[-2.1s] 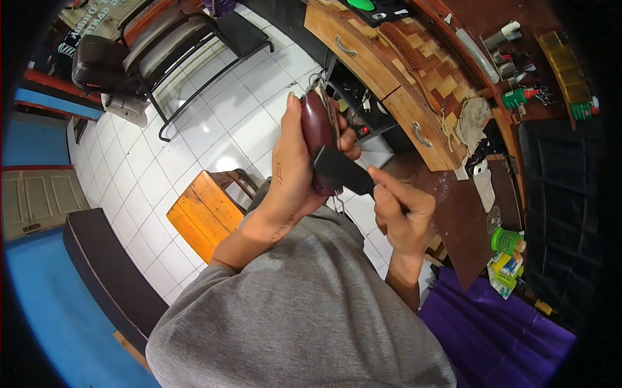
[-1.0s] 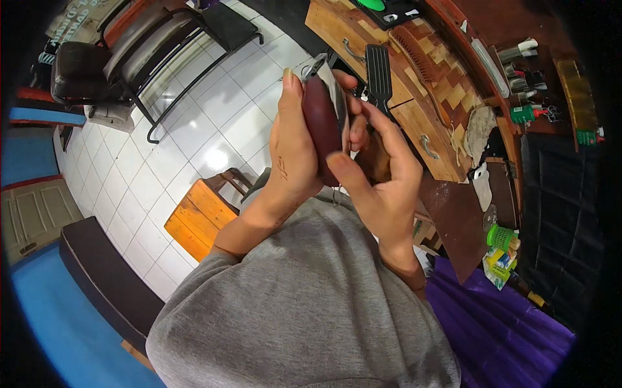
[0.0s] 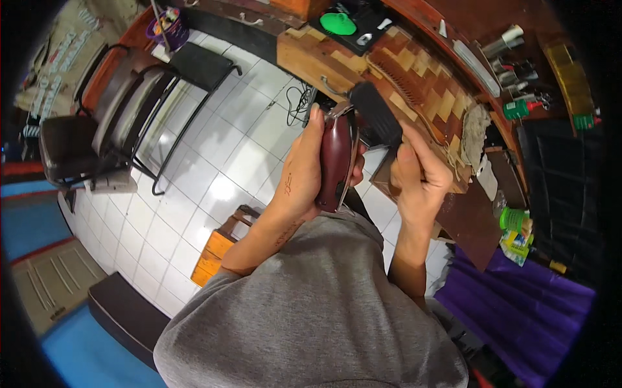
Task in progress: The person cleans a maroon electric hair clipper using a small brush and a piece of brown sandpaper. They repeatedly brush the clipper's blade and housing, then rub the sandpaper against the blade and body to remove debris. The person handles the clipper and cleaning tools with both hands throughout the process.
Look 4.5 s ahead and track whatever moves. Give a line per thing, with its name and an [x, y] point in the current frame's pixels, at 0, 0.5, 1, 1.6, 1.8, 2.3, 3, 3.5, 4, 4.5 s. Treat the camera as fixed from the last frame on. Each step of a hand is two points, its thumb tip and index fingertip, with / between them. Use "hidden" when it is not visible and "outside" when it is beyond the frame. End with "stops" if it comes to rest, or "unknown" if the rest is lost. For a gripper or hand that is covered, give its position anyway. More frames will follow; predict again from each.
maroon electric hair clipper: [337, 158] [409, 155] [418, 169] [405, 164] [416, 167] [422, 164] [415, 169] [399, 155] [461, 136] [490, 131]
small black brush: [379, 118] [415, 169] [463, 160] [460, 143] [451, 132] [460, 147] [459, 177] [401, 174] [469, 133] hidden
left hand: [313, 108]/[361, 129] [405, 192]/[422, 135] [411, 192]/[433, 156] [407, 191]/[424, 156] [425, 194]/[422, 156] [408, 113]/[435, 151] [400, 119]/[434, 154] [396, 119]/[415, 141] [457, 102]/[473, 118] [496, 123]/[494, 116]
right hand: [390, 161]/[388, 133] [437, 190]/[437, 169] [473, 186]/[472, 170] [468, 176]/[469, 155] [465, 160]/[464, 144] [473, 177]/[471, 160] [471, 197]/[471, 180] [420, 189]/[418, 174] [484, 148]/[482, 138] [512, 114]/[516, 101]

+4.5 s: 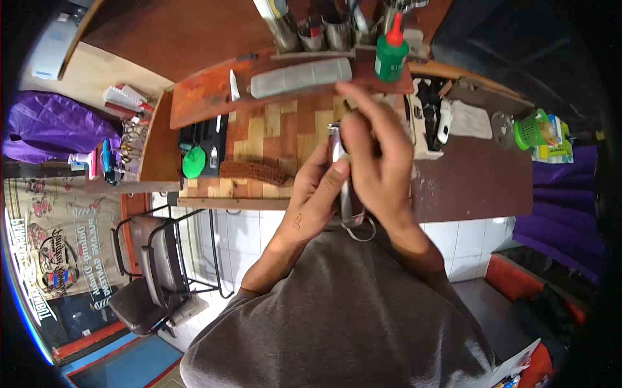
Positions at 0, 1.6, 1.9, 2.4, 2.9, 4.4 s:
maroon electric hair clipper: [342, 175] [230, 8] [260, 3] [257, 6] [286, 8] outside
brown sandpaper piece: [352, 121] [249, 2] outside [272, 9] [283, 2] [273, 5]
left hand: [340, 159]/[349, 132] [233, 27]/outside [274, 18]/outside [251, 17]/outside [288, 23]/outside [244, 17]/outside
right hand: [347, 124]/[345, 91] [229, 115]/outside [245, 137]/outside [260, 155]/outside [274, 158]/outside [257, 92]/outside

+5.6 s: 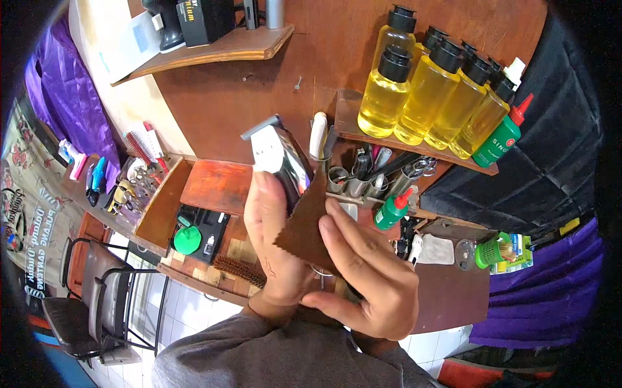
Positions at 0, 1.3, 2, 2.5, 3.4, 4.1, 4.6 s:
maroon electric hair clipper: [285, 170] [320, 162] [297, 170] [301, 160] [278, 172] [306, 175] [332, 168]
brown sandpaper piece: [309, 225] [317, 206] [294, 228] [310, 208] [297, 220] [319, 216] [343, 220]
left hand: [254, 182]/[293, 166] [289, 191]/[317, 138] [249, 172]/[304, 135] [261, 171]/[320, 149] [237, 189]/[304, 160] [259, 186]/[325, 172] [302, 170]/[340, 159]
right hand: [304, 297]/[327, 220] [287, 319]/[335, 207] [291, 347]/[307, 241] [304, 302]/[332, 207] [288, 311]/[313, 221] [296, 319]/[335, 203] [321, 286]/[365, 190]

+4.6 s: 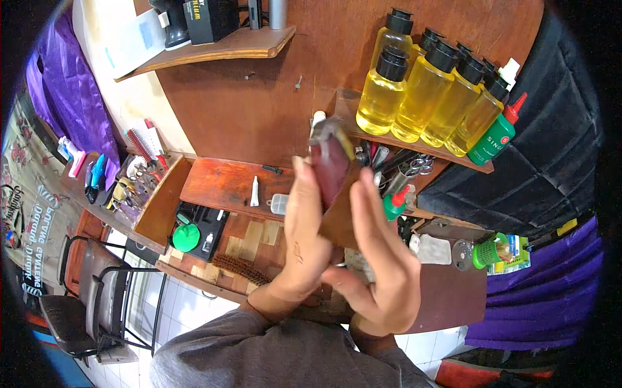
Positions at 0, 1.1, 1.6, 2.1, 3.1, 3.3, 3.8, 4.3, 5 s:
maroon electric hair clipper: [330, 165] [319, 153] [372, 190] [313, 146] [361, 209] [351, 214] [347, 237] [329, 204] [289, 167]
brown sandpaper piece: [341, 213] [328, 219] [387, 222] [334, 200] [385, 223] [380, 223] [379, 241] [354, 202] [288, 140]
left hand: [301, 166]/[338, 156] [291, 170]/[311, 134] [376, 212]/[356, 151] [291, 165]/[336, 154] [328, 242]/[372, 188] [341, 260]/[365, 200] [337, 282]/[356, 202] [343, 264]/[346, 170] [255, 143]/[287, 129]
right hand: [319, 279]/[362, 185] [305, 271]/[344, 191] [405, 264]/[404, 155] [374, 220]/[381, 193] [408, 212]/[380, 204] [404, 207]/[378, 196] [414, 221]/[374, 194] [395, 179]/[340, 177] [303, 216]/[334, 219]

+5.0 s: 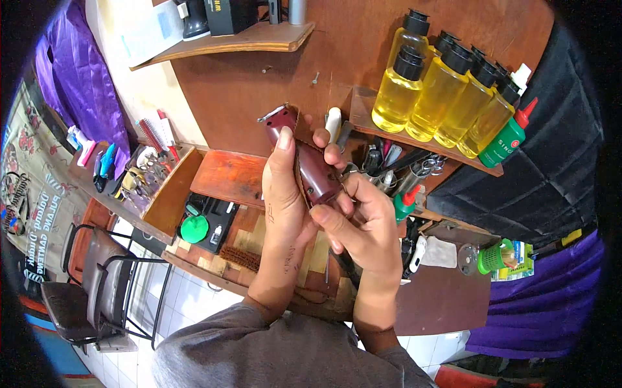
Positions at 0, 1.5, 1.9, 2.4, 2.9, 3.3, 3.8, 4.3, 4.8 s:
maroon electric hair clipper: [306, 160] [282, 149] [325, 138] [323, 166] [338, 149] [365, 149] [377, 145] [379, 158] [368, 177]
brown sandpaper piece: [306, 134] [302, 138] [320, 186] [315, 196] [330, 189] [339, 193] [356, 196] [373, 203] [358, 223]
left hand: [274, 135]/[306, 123] [327, 152]/[328, 165] [304, 189]/[337, 126] [262, 206]/[306, 157] [315, 199]/[338, 143] [324, 225]/[352, 165] [327, 232]/[364, 191] [358, 203]/[367, 182] [351, 183]/[361, 171]
right hand: [318, 209]/[348, 213] [322, 188]/[346, 208] [378, 164]/[361, 176] [389, 175]/[378, 199] [401, 166]/[388, 196] [432, 173]/[411, 190] [444, 183]/[424, 200] [449, 191]/[434, 220] [447, 197]/[426, 223]

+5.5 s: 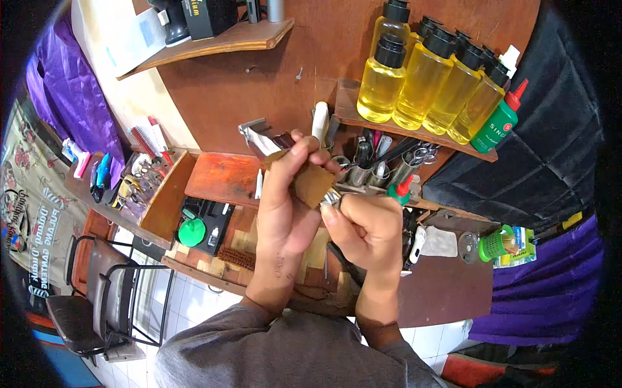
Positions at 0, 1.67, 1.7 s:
maroon electric hair clipper: [287, 160] [299, 193] [293, 192]
brown sandpaper piece: [309, 181] [262, 188] [259, 187]
left hand: [292, 147]/[297, 133] [231, 154]/[241, 132] [228, 152]/[238, 130]
right hand: [327, 209]/[350, 228] [327, 217]/[366, 196] [325, 212]/[368, 174]

